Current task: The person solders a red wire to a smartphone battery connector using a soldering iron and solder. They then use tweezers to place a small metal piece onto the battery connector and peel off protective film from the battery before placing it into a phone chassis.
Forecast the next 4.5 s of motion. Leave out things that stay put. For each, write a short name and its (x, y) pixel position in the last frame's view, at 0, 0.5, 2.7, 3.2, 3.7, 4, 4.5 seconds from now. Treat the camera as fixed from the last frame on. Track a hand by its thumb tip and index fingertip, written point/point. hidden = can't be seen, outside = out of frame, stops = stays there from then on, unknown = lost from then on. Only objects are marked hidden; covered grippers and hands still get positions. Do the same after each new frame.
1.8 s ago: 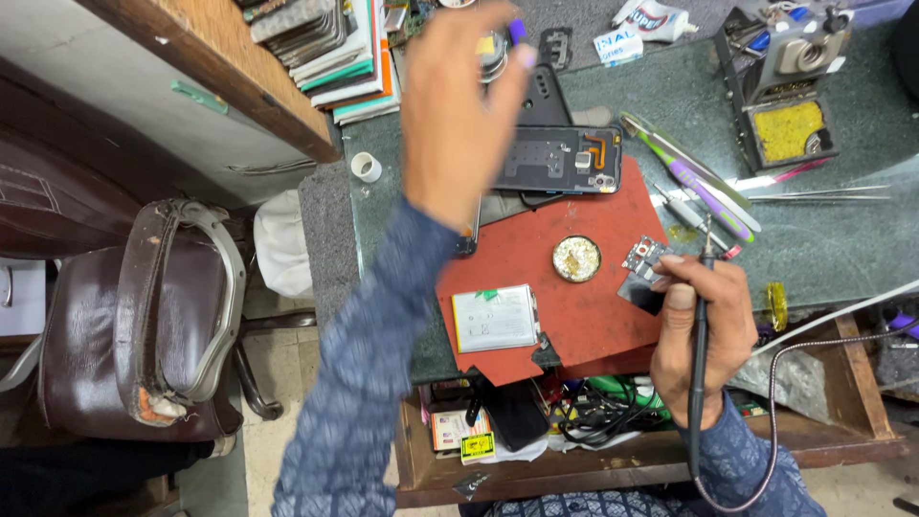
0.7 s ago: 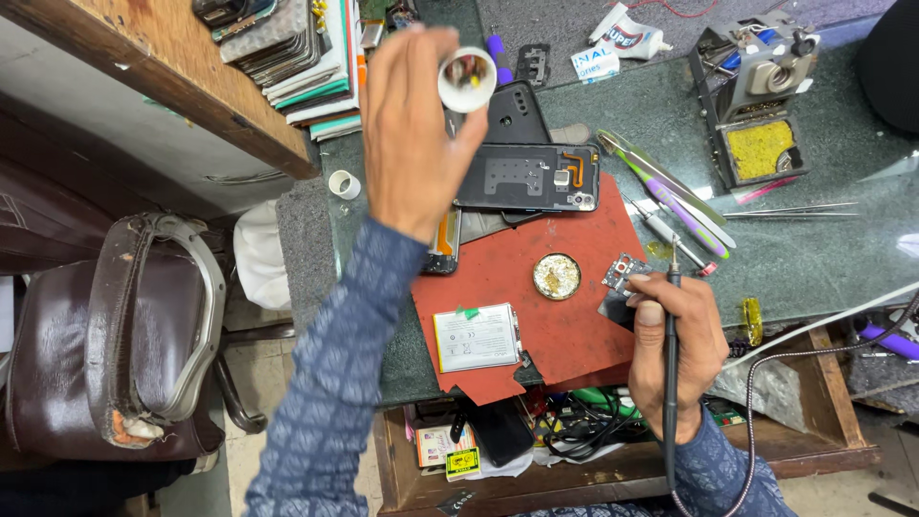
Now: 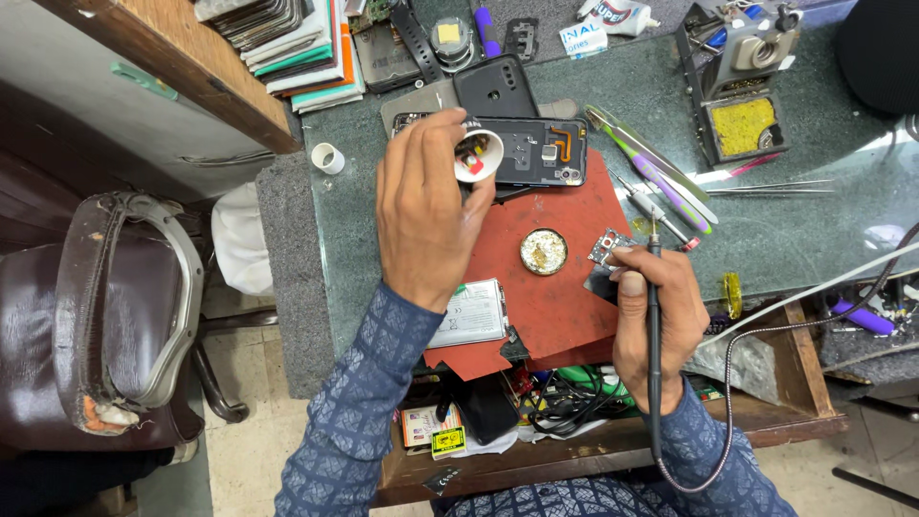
black soldering iron: (653, 337) (655, 339) (629, 343) (651, 334) (655, 357) (699, 391) (620, 456)
small white container of parts: (477, 155) (497, 188) hidden outside hidden hidden hidden
left hand: (485, 174)/(461, 126) (505, 220)/(486, 156) unknown
right hand: (629, 268)/(625, 254) (629, 270)/(624, 253) (592, 295)/(602, 271) (617, 287)/(631, 266) (628, 291)/(641, 274) (673, 325)/(676, 297) (563, 390)/(569, 368)

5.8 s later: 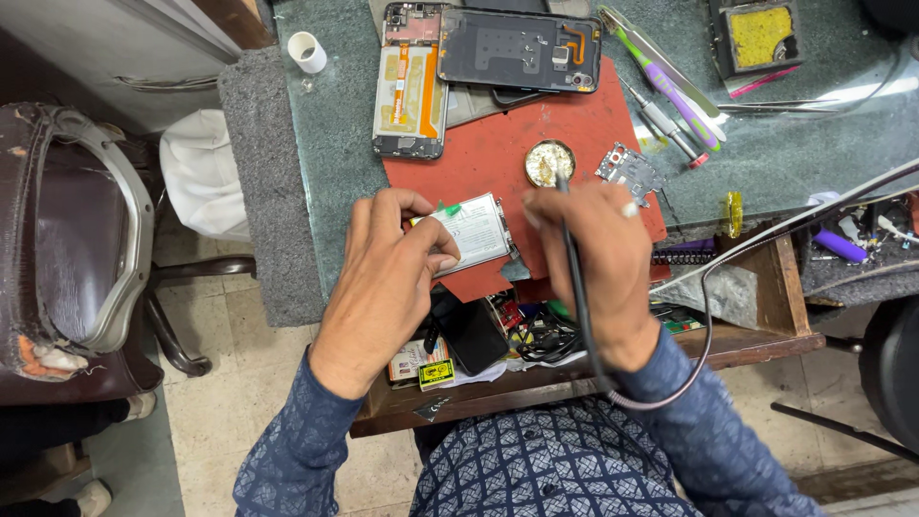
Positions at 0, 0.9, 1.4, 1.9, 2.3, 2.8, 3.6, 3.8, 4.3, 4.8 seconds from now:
black soldering iron: (577, 280) (579, 129) (589, 70) outside (598, 281) (569, 310) (558, 309) (612, 264) (679, 228) (676, 227)
thin red wire: hidden hidden hidden hidden hidden hidden (477, 291) (486, 271) (508, 223) (530, 176)
white smartphone battery: (464, 234) (458, 236) (440, 232) (461, 232) (491, 222) (503, 229) stops
left hand: (439, 261)/(442, 249) (412, 268)/(429, 252) (415, 254)/(415, 248) (455, 266)/(460, 266) (498, 288)/(510, 285) (459, 316)/(461, 310) (469, 298)/(463, 284) (487, 266)/(484, 251) (538, 181)/(534, 164) (550, 174)/(547, 156)
right hand: (537, 217)/(536, 206) (527, 61)/(524, 55) unknown

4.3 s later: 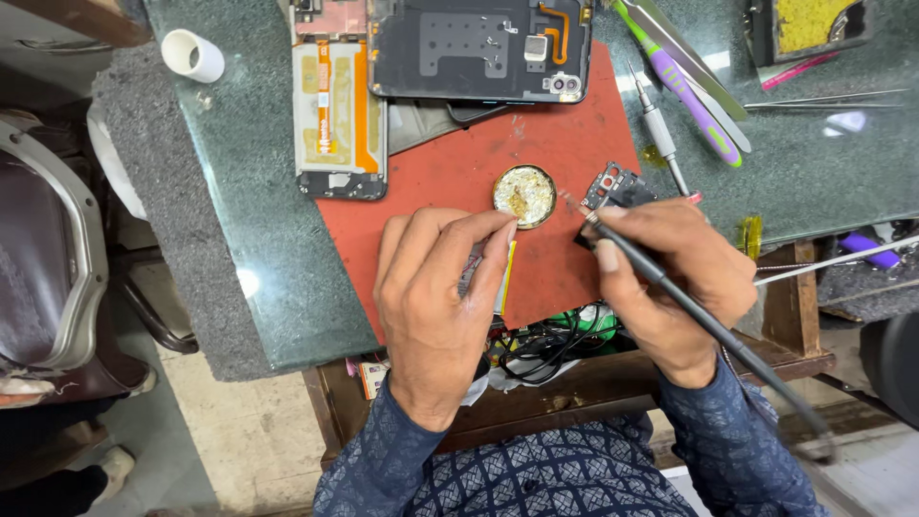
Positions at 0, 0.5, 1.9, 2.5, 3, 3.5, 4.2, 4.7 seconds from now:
black soldering iron: (686, 304) (682, 300) (656, 310) (665, 302) (656, 304) (673, 305) stops
thin red wire: (472, 291) (498, 229) stops
left hand: (508, 237)/(501, 219) (524, 222)/(519, 204) (521, 220)/(515, 202) (527, 214)/(516, 200) stops
right hand: (609, 239)/(621, 213) (590, 237)/(606, 220) (568, 242)/(586, 228) (579, 232)/(599, 216) (575, 235)/(592, 214) (585, 231)/(603, 220) (584, 235)/(599, 227) (580, 237)/(594, 231)

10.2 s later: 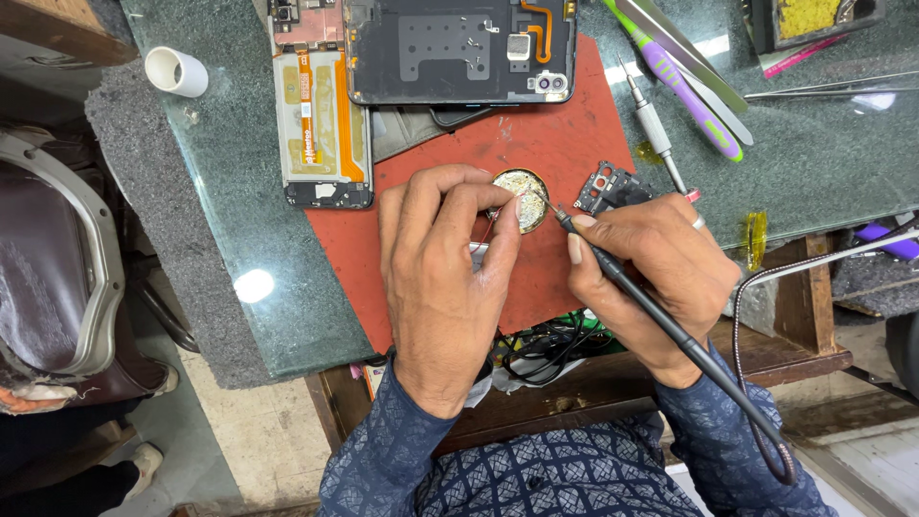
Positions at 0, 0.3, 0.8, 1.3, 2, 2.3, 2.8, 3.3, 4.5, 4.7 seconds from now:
black soldering iron: (659, 312) (658, 312) (654, 310) (647, 311) (648, 314) (646, 318) (682, 312) (650, 384) (537, 449) (522, 418)
thin red wire: (490, 227) (490, 227) (489, 226) (490, 225) (487, 230) (489, 229) (487, 237) (510, 328) hidden hidden
left hand: (515, 213)/(502, 203) (515, 213)/(502, 202) (515, 212)/(502, 202) (514, 212)/(501, 201) (514, 214)/(501, 207) (511, 220)/(498, 211) (510, 229)/(496, 219) (494, 343)/(484, 336) (376, 370)/(357, 376) (372, 346)/(353, 355)
right hand: (571, 237)/(586, 225) (569, 239)/(585, 227) (567, 236)/(580, 222) (563, 239)/(576, 221) (563, 239)/(576, 225) (561, 245)/(574, 230) (588, 242)/(608, 235) (570, 307)/(578, 298) (484, 392)/(477, 329) (473, 359)/(472, 324)

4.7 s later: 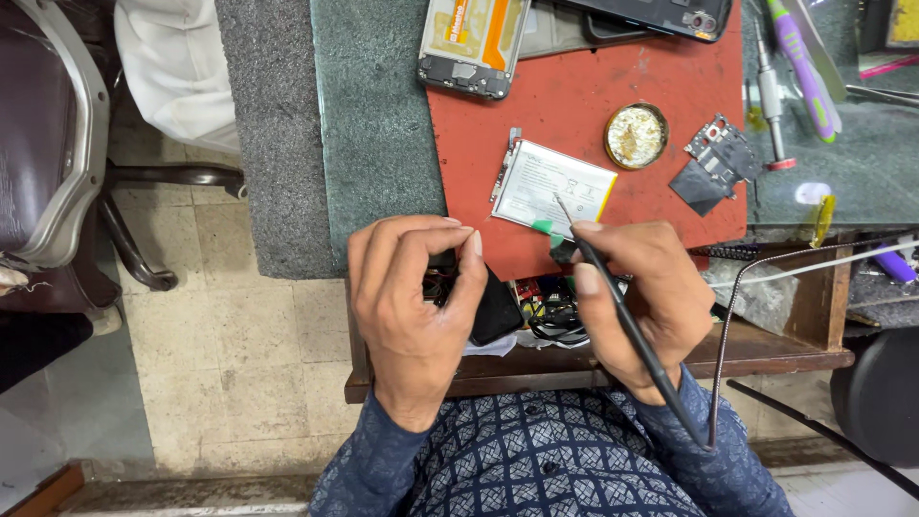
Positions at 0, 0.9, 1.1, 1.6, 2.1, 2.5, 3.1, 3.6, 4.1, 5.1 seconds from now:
black soldering iron: (629, 325) (599, 316) (596, 316) (587, 315) (580, 320) (574, 324) (613, 294) (615, 301) (599, 307) (594, 311)
left hand: (473, 240)/(459, 240) (484, 225)/(466, 220) (487, 224)/(468, 224) (491, 222)/(471, 226) (493, 223)/(471, 225) (491, 224)/(469, 225) (487, 223)/(465, 223) stops
right hand: (584, 264)/(590, 229) (526, 245)/(551, 235) (522, 244)/(546, 233) (512, 247)/(537, 230) (508, 241)/(529, 229) (503, 239)/(522, 227) (546, 226)/(564, 205) (528, 239)/(551, 225) (513, 240)/(533, 226) (510, 240)/(528, 225)

